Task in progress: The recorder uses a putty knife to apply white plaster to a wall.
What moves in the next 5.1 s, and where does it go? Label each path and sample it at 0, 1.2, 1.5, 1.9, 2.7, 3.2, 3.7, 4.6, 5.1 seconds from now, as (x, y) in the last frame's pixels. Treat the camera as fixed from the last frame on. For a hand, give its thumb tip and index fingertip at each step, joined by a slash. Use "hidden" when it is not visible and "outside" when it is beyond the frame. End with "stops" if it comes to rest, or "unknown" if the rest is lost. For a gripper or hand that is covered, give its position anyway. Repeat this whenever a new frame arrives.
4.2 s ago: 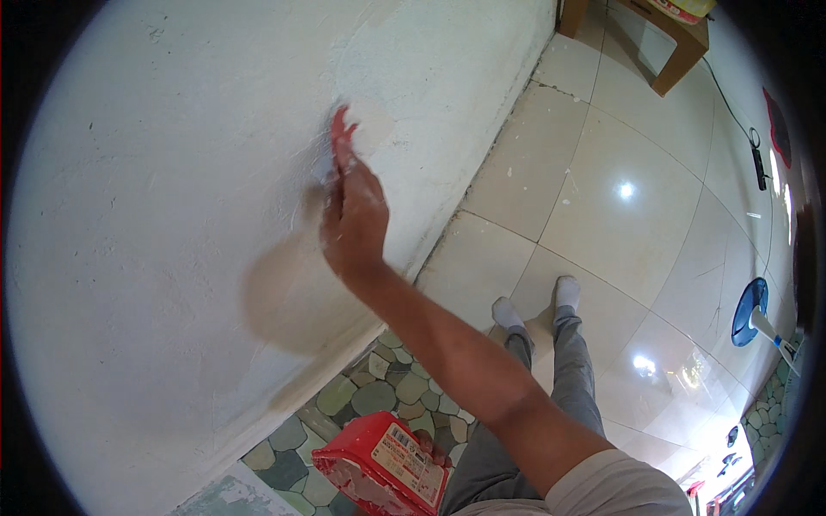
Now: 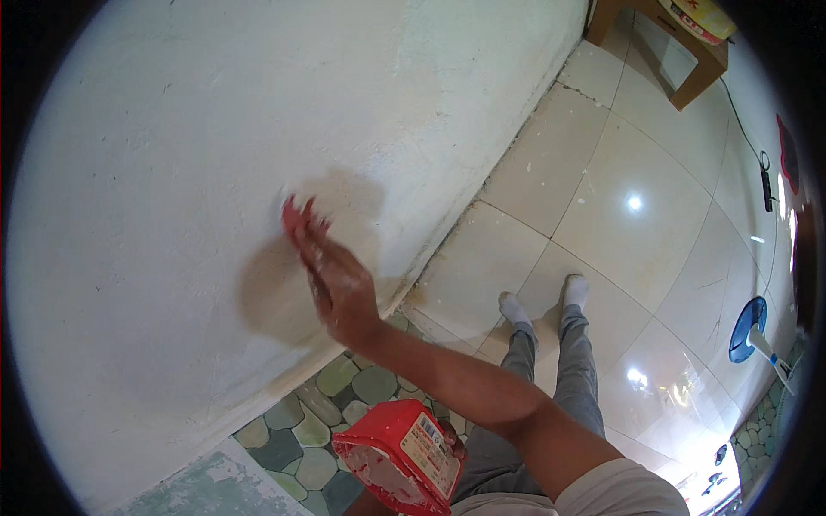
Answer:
red plastic putty knife: (303, 222) (383, 119) (292, 236) (444, 105) (258, 301) (241, 224) (348, 252) (297, 357) (287, 257)
red plastic plaster tub: hidden (398, 467) (394, 475) (388, 485) (377, 506) (378, 512) outside outside outside
right hand: (319, 265)/(310, 228) (392, 159)/(396, 127) (336, 268)/(319, 230) (444, 131)/(446, 104) (292, 326)/(275, 290) (264, 274)/(250, 230) (360, 281)/(356, 250) (308, 365)/(292, 349) (296, 299)/(299, 261)

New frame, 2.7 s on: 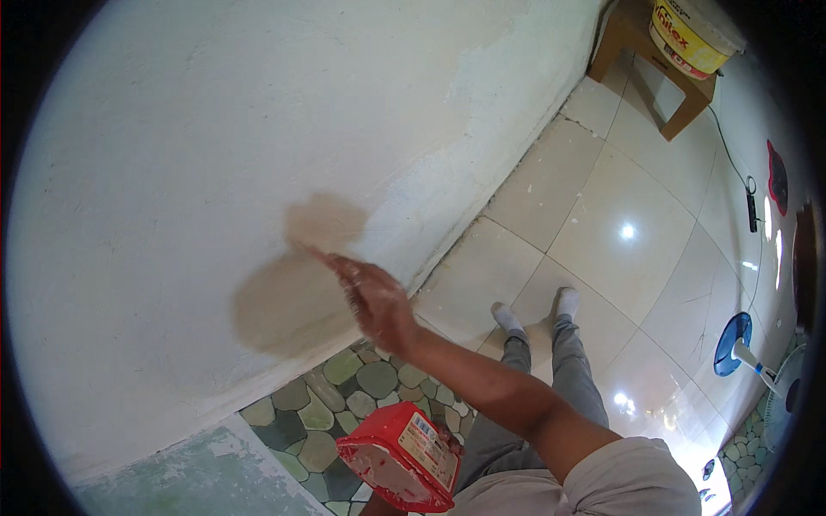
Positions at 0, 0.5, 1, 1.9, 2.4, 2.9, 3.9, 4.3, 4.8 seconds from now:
red plastic putty knife: (323, 258) (330, 190) (394, 233) (338, 319) (347, 229) (374, 390) outside outside outside
red plastic plaster tub: (400, 458) (399, 466) (397, 469) (408, 487) (399, 492) (364, 500) (447, 459) (462, 471) (468, 440)
left hand: (398, 444)/(431, 419) (394, 451)/(431, 433) (385, 456)/(434, 445) (395, 474)/(427, 448) (389, 480)/(417, 461) (346, 490)/(374, 476) (358, 456)/(410, 419) (356, 474)/(428, 422) (373, 460)/(433, 396)
right hand: (347, 283)/(340, 249) (339, 232)/(338, 195) (403, 256)/(401, 232) (346, 327)/(334, 312) (348, 265)/(355, 234) (380, 396)/(373, 382) outside outside outside

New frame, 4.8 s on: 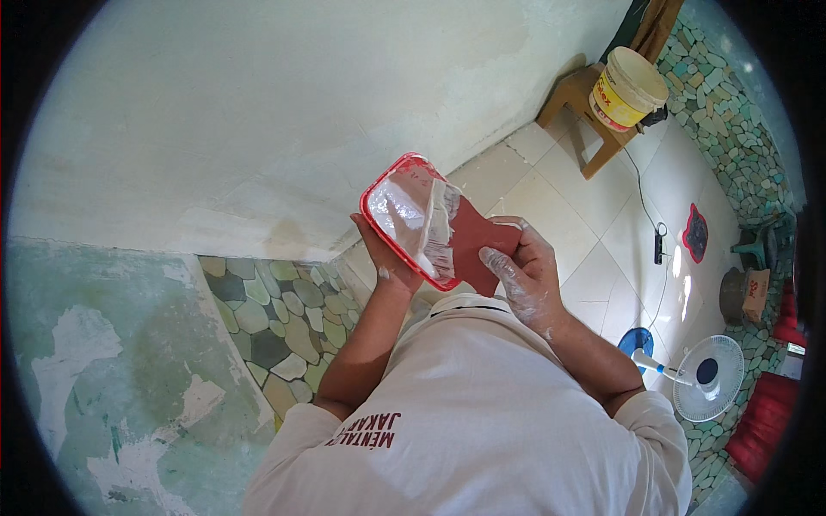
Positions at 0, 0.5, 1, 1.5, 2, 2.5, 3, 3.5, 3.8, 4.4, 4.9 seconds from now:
red plastic putty knife: (462, 237) (503, 228) (535, 203) (519, 164) (503, 136) (463, 81) (439, 106) (429, 85) (417, 106) (430, 86) (458, 99)
red plastic plaster tub: (413, 219) (435, 213) (464, 204) (466, 193) (418, 197) (401, 202) (400, 198) (397, 208) (394, 212) (398, 222) (397, 223)
left hand: (351, 217)/(397, 190) (377, 214)/(425, 186) (411, 197)/(456, 173) (460, 181)/(469, 167) (405, 178)/(432, 181) (397, 193)/(421, 197) (397, 190)/(421, 197) (397, 199)/(419, 209) (392, 202)/(417, 211) (394, 209)/(419, 219) (391, 210)/(420, 221)
right hand: (484, 252)/(483, 225) (533, 240)/(528, 221) (559, 218)/(548, 201) (539, 177)/(532, 163) (509, 145)/(510, 139) (458, 94)/(459, 87) (441, 117)/(443, 107) (426, 104)/(433, 88) (424, 122)/(426, 108) (419, 103)/(432, 87) (456, 111)/(459, 102)

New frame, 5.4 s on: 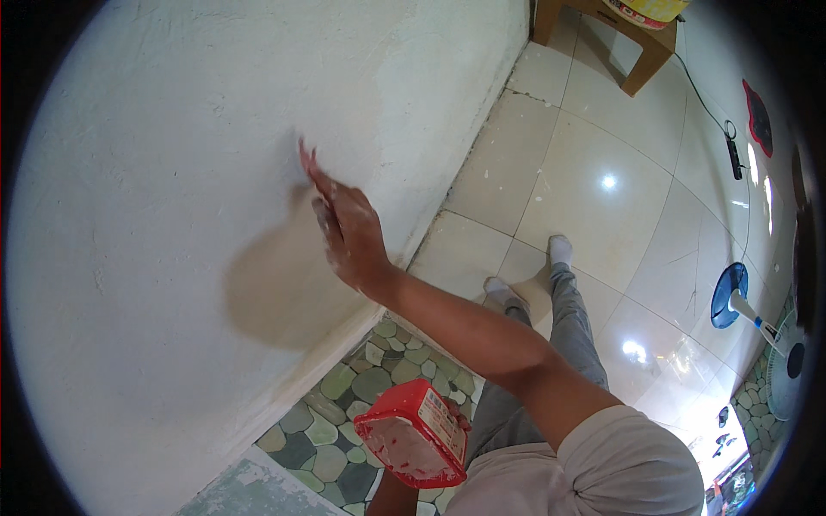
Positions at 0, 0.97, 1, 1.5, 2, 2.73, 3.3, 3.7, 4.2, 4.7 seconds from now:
red plastic putty knife: (310, 163) (265, 256) (266, 263) (384, 118) (321, 295) (320, 243) (388, 187) (308, 276) (341, 314) (413, 248)
red plastic plaster tub: (413, 433) (408, 435) (408, 435) (407, 435) (403, 437) (405, 439) (405, 444) (401, 448) (400, 448) (401, 422)
left hand: (396, 414)/(441, 400) (381, 405)/(435, 400) (382, 407)/(435, 401) (376, 403)/(428, 403) (394, 421)/(439, 407) (393, 421)/(434, 408) (393, 424)/(431, 413) (382, 422)/(425, 410) (379, 422)/(420, 410) (386, 405)/(422, 388)
right hand: (324, 201)/(324, 160) (294, 281)/(274, 245) (301, 283)/(278, 255) (392, 145)/(389, 123) (349, 296)/(329, 272) (336, 269)/(325, 239) (394, 214)/(392, 194) (320, 299)/(312, 271) (368, 319)/(357, 307) (436, 251)/(427, 236)

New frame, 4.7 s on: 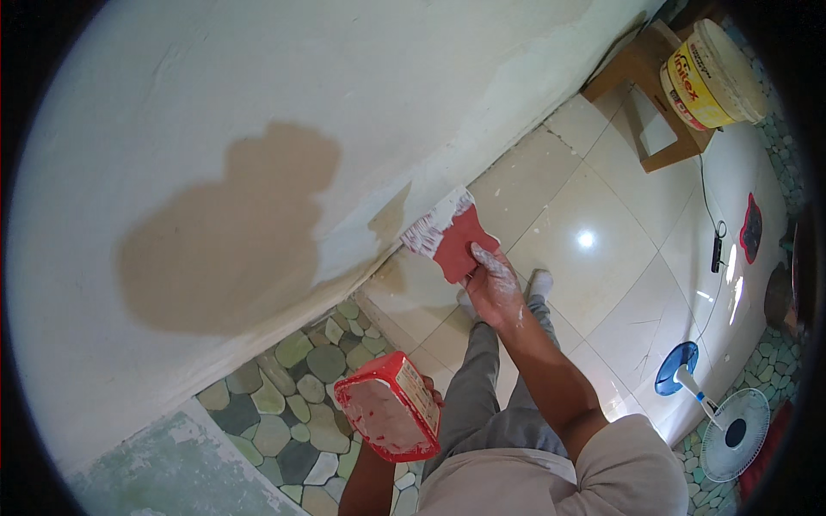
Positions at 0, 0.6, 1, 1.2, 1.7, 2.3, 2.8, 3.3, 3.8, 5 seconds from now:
red plastic putty knife: (452, 236) (616, 213) (667, 260) (653, 257) (644, 254) (646, 256) (643, 248) (640, 242) (652, 204) (573, 100)
red plastic plaster tub: (388, 406) (473, 284) (552, 245) (581, 245) (578, 222) (549, 211) (560, 209) (575, 206) (518, 230) (484, 298)
left hand: (376, 386)/(417, 375) (437, 262)/(477, 241) (513, 220)/(549, 205) (544, 213)/(578, 198) (541, 189)/(573, 172) (519, 180)/(555, 174) (512, 180)/(551, 173) (551, 188)/(558, 173) (490, 205)/(525, 191) (454, 263)/(509, 264)
right hand: (475, 245)/(467, 230) (641, 243)/(636, 214) (679, 294)/(688, 264) (665, 303)/(675, 268) (648, 291)/(651, 257) (654, 287)/(655, 260) (659, 271)/(654, 253) (660, 264)/(651, 248) (677, 238)/(669, 215) (579, 113)/(579, 101)

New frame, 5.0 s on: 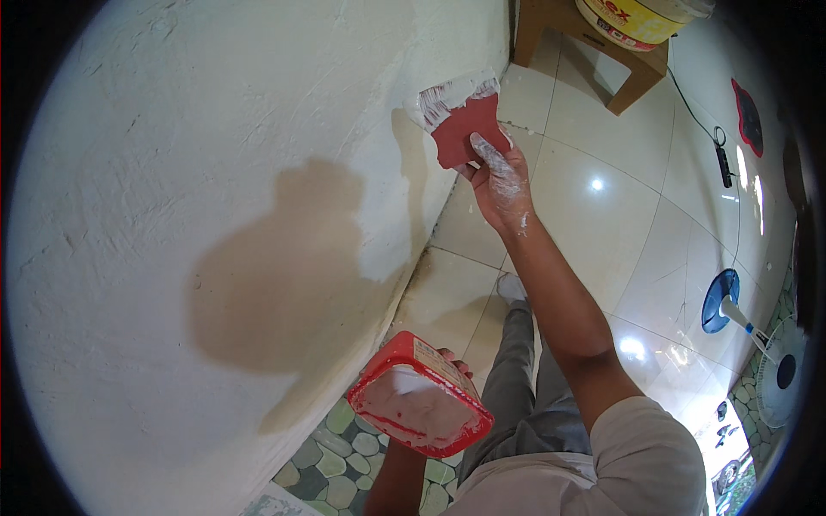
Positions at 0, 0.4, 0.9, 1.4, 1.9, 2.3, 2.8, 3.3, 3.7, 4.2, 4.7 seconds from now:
red plastic putty knife: (462, 120) (465, 67) (326, 190) (423, 39) (330, 187) (415, 98) (318, 177) (415, 81) (330, 181) (416, 112) (323, 182)
red plastic plaster tub: (419, 396) (419, 392) (424, 385) (433, 381) (438, 384) (437, 391) (433, 411) (433, 420) (434, 421) (436, 426) (436, 429)
left hand: (384, 373)/(441, 352) (394, 369)/(436, 345) (403, 362)/(443, 337) (413, 365)/(454, 335) (419, 368)/(463, 336) (404, 367)/(463, 349) (412, 396)/(459, 369) (406, 403)/(453, 376) (412, 400)/(465, 382) (410, 407)/(465, 389) (413, 406)/(468, 391)
right hand: (473, 135)/(473, 112) (466, 89)/(477, 68) (367, 212)/(346, 187) (441, 73)/(432, 52) (365, 226)/(340, 189) (425, 140)/(421, 106) (338, 221)/(327, 187) (424, 111)/(418, 87) (362, 209)/(345, 178) (415, 136)/(416, 116) (336, 208)/(333, 186)

